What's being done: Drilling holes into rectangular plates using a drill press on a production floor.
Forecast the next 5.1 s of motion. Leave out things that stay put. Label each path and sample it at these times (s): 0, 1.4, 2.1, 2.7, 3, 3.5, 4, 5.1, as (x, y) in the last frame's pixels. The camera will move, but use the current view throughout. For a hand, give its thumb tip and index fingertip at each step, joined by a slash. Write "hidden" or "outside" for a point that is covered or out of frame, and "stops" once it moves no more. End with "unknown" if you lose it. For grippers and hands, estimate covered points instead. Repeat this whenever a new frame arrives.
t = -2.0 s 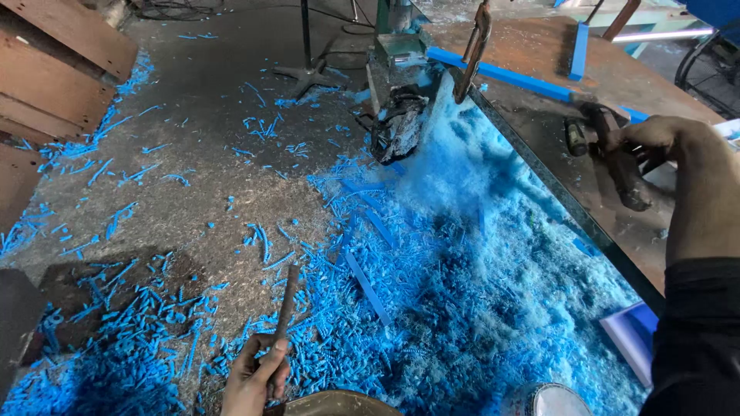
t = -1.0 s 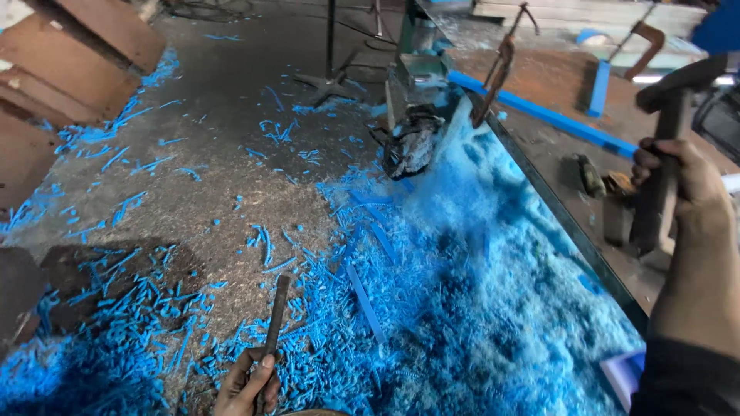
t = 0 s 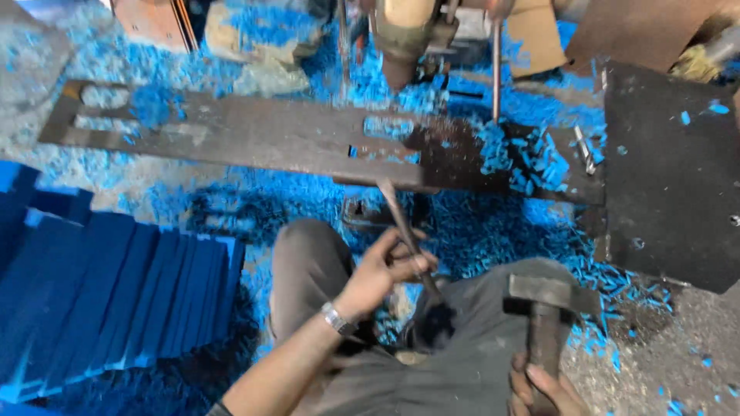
hammer: (541, 329) (481, 232) (494, 231) (512, 240) (507, 235) (504, 229) (516, 221) (500, 211)
steel rod punch: (407, 237) hidden (420, 217) (359, 134) (330, 109) (336, 86) (439, 106) (443, 95)
blue plastic bar: hidden hidden hidden (408, 126) (400, 113) (392, 92) (404, 84) (404, 84)
left hand: (420, 258)/(419, 235) (421, 211)/(417, 207) (410, 222)/(400, 216) (325, 136)/(339, 115) (331, 118)/(338, 97) (333, 104)/(329, 90) (444, 103)/(435, 108) (438, 85)/(441, 89)
right hand: (529, 360)/(508, 349) (470, 242)/(459, 247) (489, 213)/(483, 213) (510, 235)/(500, 228) (507, 232)/(496, 227) (500, 229)/(489, 223) (506, 230)/(495, 222) (495, 217)/(478, 212)

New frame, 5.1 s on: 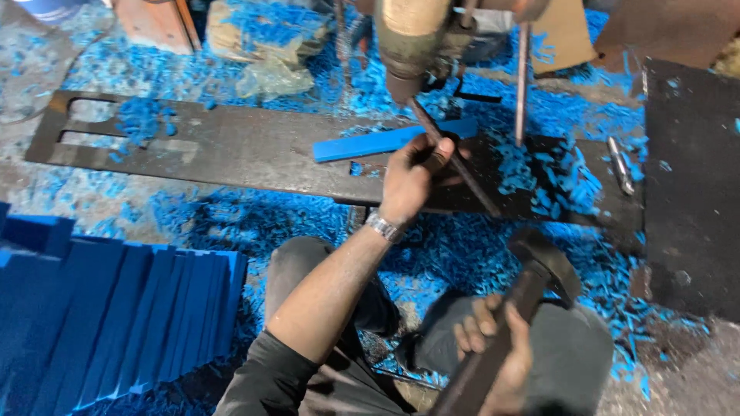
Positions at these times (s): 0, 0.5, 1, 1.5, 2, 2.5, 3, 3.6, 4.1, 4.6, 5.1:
hammer: (520, 306) (734, 409) (464, 289) (577, 319) (531, 285) (580, 321) (577, 294) (605, 295) (532, 275) (470, 299) (443, 292)
steel rod punch: (453, 157) (459, 158) (390, 135) (477, 159) (469, 155) (479, 171) (480, 153) (483, 158) (453, 137) (388, 155) (399, 110)
left hand: (447, 147)/(451, 147) (445, 146)/(450, 147) (374, 127)/(382, 126) (463, 148)/(472, 148) (447, 136)/(454, 135) (468, 156)/(474, 157) (465, 140)/(469, 140) (471, 147)/(477, 147) (434, 131)/(440, 127) (393, 136)/(396, 138) (430, 121)/(406, 108)
right hand: (514, 314)/(493, 304) outside/(694, 408) (447, 325)/(431, 321) (554, 352)/(537, 342) (520, 324)/(492, 315) (556, 339)/(541, 339) (564, 315)/(550, 313) (596, 316)/(575, 314) (534, 316)/(522, 323) (465, 307)/(461, 313) (434, 289)/(445, 292)

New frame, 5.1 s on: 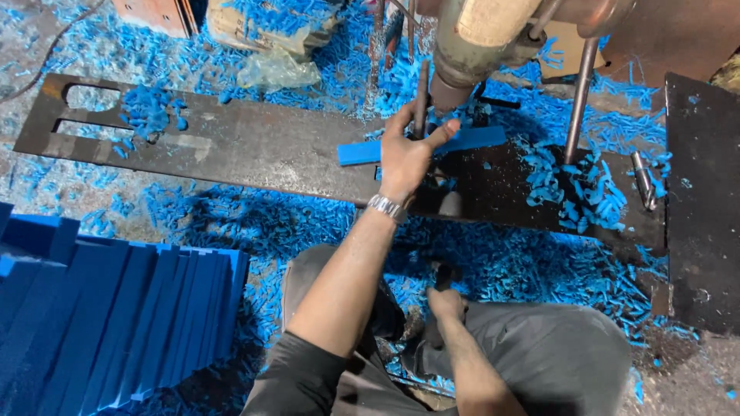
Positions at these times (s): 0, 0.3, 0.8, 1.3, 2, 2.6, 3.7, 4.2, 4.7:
hammer: (439, 295) (421, 307) (428, 300) stops
steel rod punch: (420, 113) (424, 115) (429, 115) (428, 114) (428, 102) (428, 105) (423, 110) (495, 189) (694, 386)
small dark drill bit: hidden hidden hidden hidden hidden hidden (439, 116) (513, 198) outside
drill press chuck: (449, 95) (449, 95) (458, 96) (456, 94) (453, 87) (451, 85) (452, 82) (391, 123) (391, 123)
left hand: (454, 128)/(426, 110) (452, 116)/(431, 113) (453, 124)/(434, 118) (454, 123)/(435, 115) (454, 122)/(432, 118) (450, 123)/(432, 120) (447, 131)/(427, 130) (508, 232)/(494, 204) (676, 396)/(650, 374)
right hand: (430, 292)/(441, 294) (425, 282)/(434, 284) (451, 119)/(482, 83) (436, 102)/(468, 58) (438, 104)/(459, 64) (445, 102)/(459, 63) (444, 100)/(471, 58) (521, 180)/(522, 178) outside

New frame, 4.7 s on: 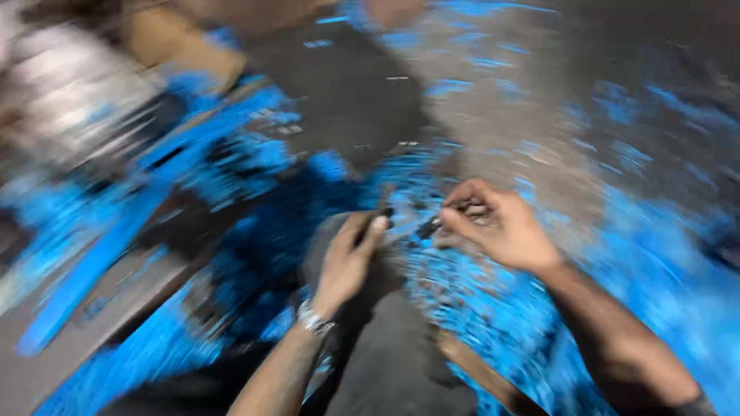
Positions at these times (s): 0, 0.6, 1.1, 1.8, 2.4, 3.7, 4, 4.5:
steel rod punch: (379, 210) (591, 407) outside (208, 357) (79, 369) outside stops
thick silver drill bit: (280, 131) (280, 131) (280, 131) (280, 131) (310, 130) (116, 297) (109, 301) (108, 298)
small dark drill bit: (437, 222) outside outside hidden hidden hidden hidden hidden
left hand: (380, 224)/(380, 222) (520, 326)/(534, 338) (536, 346)/(549, 364) (250, 286)/(266, 285) (215, 292)/(233, 290) (155, 290)/(145, 278) stops
right hand: (440, 219)/(443, 209) outside outside (389, 266)/(387, 256) (313, 118)/(324, 113) (158, 243)/(163, 255) (156, 276)/(153, 267) (157, 270)/(153, 268)

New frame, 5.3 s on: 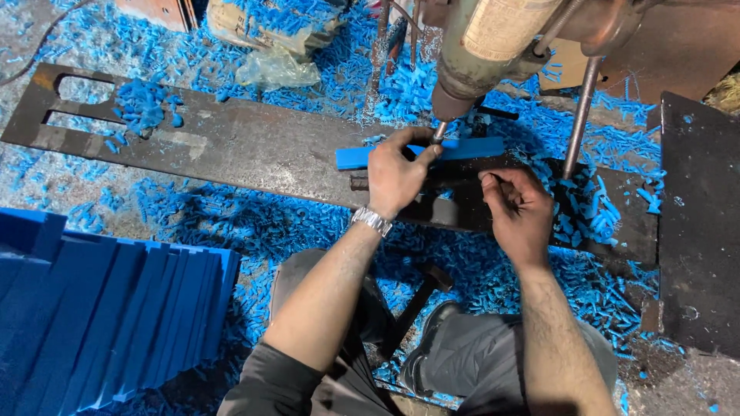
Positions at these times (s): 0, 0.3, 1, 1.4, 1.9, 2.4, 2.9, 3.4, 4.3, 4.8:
thick silver drill bit: (438, 135) (436, 124) (439, 124) (434, 123) (425, 127) (426, 121) (426, 123) (420, 124) stops
left hand: (435, 150)/(433, 135) (437, 132)/(437, 117) (446, 125)/(441, 113) (446, 127)/(435, 111) (434, 123)/(433, 110) (435, 128)/(431, 108) (449, 125)/(436, 106) (449, 128)/(430, 105) (445, 125)/(430, 102) (439, 125)/(426, 99)
right hand: (488, 182)/(485, 179) (490, 183)/(488, 179) (492, 130)/(491, 118) (473, 120)/(479, 98) (427, 108)/(465, 90) (434, 104)/(462, 80) (452, 107)/(468, 78) (452, 104)/(464, 69) (458, 110)/(473, 83) (439, 112)/(455, 77)

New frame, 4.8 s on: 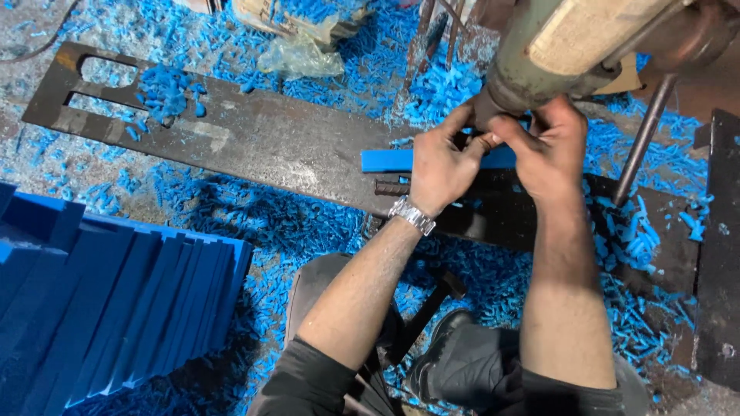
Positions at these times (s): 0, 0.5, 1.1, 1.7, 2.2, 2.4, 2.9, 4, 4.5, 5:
hammer: (430, 306) (430, 306) (430, 306) (430, 306) (430, 306) (430, 306) (430, 306) (443, 305) (493, 346) (593, 359)
steel rod punch: (394, 188) (394, 188) (394, 188) (394, 188) (394, 188) (394, 188) hidden (497, 208) (561, 218) (591, 211)
thick silver drill bit: (474, 136) (478, 134) (480, 133) (487, 135) (507, 145) hidden hidden (503, 135) stops
drill press chuck: (493, 112) (496, 111) (499, 109) (513, 107) (524, 113) (534, 120) (534, 128) (525, 110) stops
left hand: (495, 136)/(481, 106) (500, 139)/(482, 108) (500, 139)/(485, 114) (495, 144)/(483, 125) (509, 145)/(497, 118) (523, 144)/(511, 123) (553, 136)/(546, 119) (465, 214)/(466, 194) (550, 215)/(524, 202) (568, 200)/(547, 191)
right hand: (495, 120)/(517, 83) (514, 121)/(518, 81) (507, 131)/(510, 84) (510, 122)/(528, 107) (520, 126)/(538, 104) (505, 116)/(529, 98) (490, 136)/(508, 121) (441, 299)/(438, 300) (484, 390)/(468, 372) (583, 372)/(563, 363)

